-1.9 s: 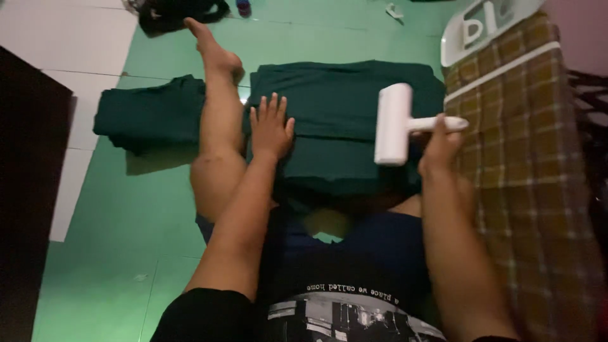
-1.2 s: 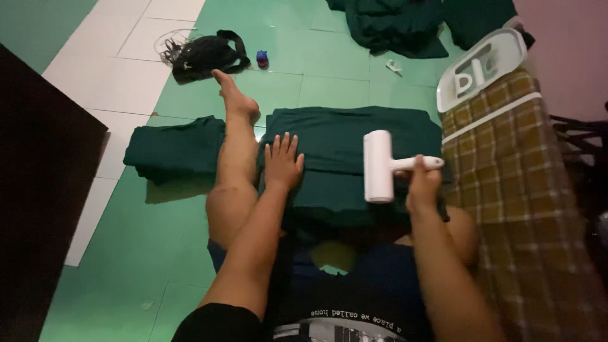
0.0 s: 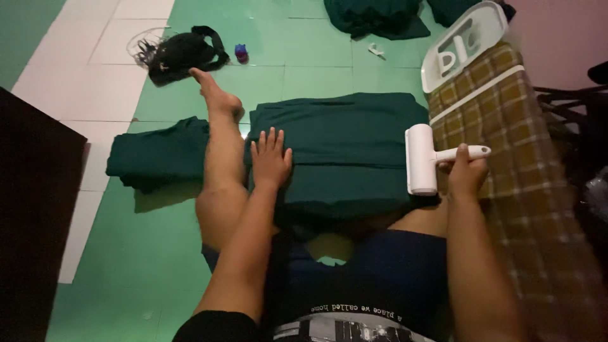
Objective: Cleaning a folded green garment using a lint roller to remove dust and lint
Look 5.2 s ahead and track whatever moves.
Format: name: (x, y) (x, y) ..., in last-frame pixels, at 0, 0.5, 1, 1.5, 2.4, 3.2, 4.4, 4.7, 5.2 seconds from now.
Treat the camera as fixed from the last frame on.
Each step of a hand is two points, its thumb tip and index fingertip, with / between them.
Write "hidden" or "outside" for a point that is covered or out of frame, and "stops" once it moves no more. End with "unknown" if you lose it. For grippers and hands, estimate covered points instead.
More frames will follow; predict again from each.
white lint roller: (428, 159) (396, 157) (384, 160) (428, 151) (389, 160) (436, 154) (365, 159) (441, 159) (360, 148)
right hand: (455, 144)/(457, 149) (426, 142)/(430, 144) (414, 146)/(419, 148) (467, 147)/(466, 149) (421, 145)/(425, 148) (474, 145)/(472, 149) (388, 150)/(394, 151) (463, 152)/(470, 152) (388, 134)/(399, 136)

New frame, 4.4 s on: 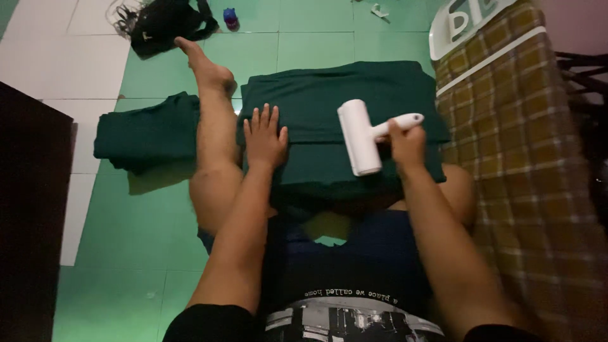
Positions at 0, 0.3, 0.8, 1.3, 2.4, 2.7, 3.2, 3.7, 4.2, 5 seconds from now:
white lint roller: (367, 135) (449, 134) (362, 123) (449, 132) (397, 133) (365, 135) (462, 133) (329, 123) (429, 125) (423, 69)
left hand: (286, 129)/(276, 109) (285, 128)/(275, 108) (283, 127)/(273, 108) (284, 128)/(274, 107) (285, 127)/(275, 108) (285, 126)/(276, 108) (285, 127)/(276, 106) (286, 127)/(276, 107) (286, 128)/(276, 107) (316, 154)/(319, 133)
right hand: (392, 125)/(398, 126) (473, 126)/(481, 126) (393, 108)/(404, 109) (483, 119)/(485, 126) (432, 121)/(437, 121) (389, 124)/(394, 126) (498, 127)/(498, 132) (352, 112)/(356, 114) (456, 113)/(461, 119) (421, 101)/(435, 103)

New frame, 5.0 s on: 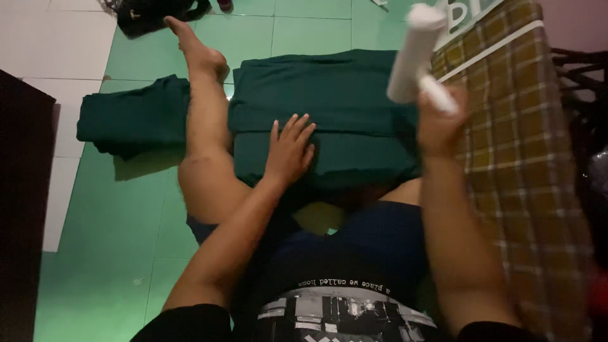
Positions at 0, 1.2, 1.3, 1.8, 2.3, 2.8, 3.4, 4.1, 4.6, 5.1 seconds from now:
white lint roller: (418, 62) (382, 98) (386, 98) (394, 110) (304, 104) (317, 126) (313, 121) (220, 107) (294, 115) (207, 124)
left hand: (308, 146)/(312, 124) (193, 62)/(198, 81) (230, 108)/(226, 121) (233, 112)/(221, 110) (307, 135)/(309, 137) (304, 132)/(301, 128) (272, 87)/(285, 102) (162, 87)/(180, 100) (245, 89)/(261, 100) (143, 106)/(166, 114)
right hand: (415, 94)/(429, 97) (392, 128)/(397, 134) (394, 129)/(396, 134) (382, 149)/(393, 148) (310, 167)/(311, 153) (352, 128)/(362, 104) stops

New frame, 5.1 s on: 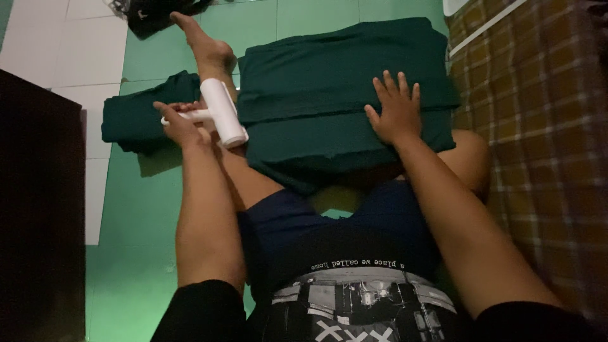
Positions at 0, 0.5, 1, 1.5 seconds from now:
white lint roller: (218, 113) (327, 95) (231, 106) (329, 92)
left hand: (155, 100)/(178, 106) (279, 67)/(298, 76) (174, 88)/(194, 97) (270, 67)/(290, 75)

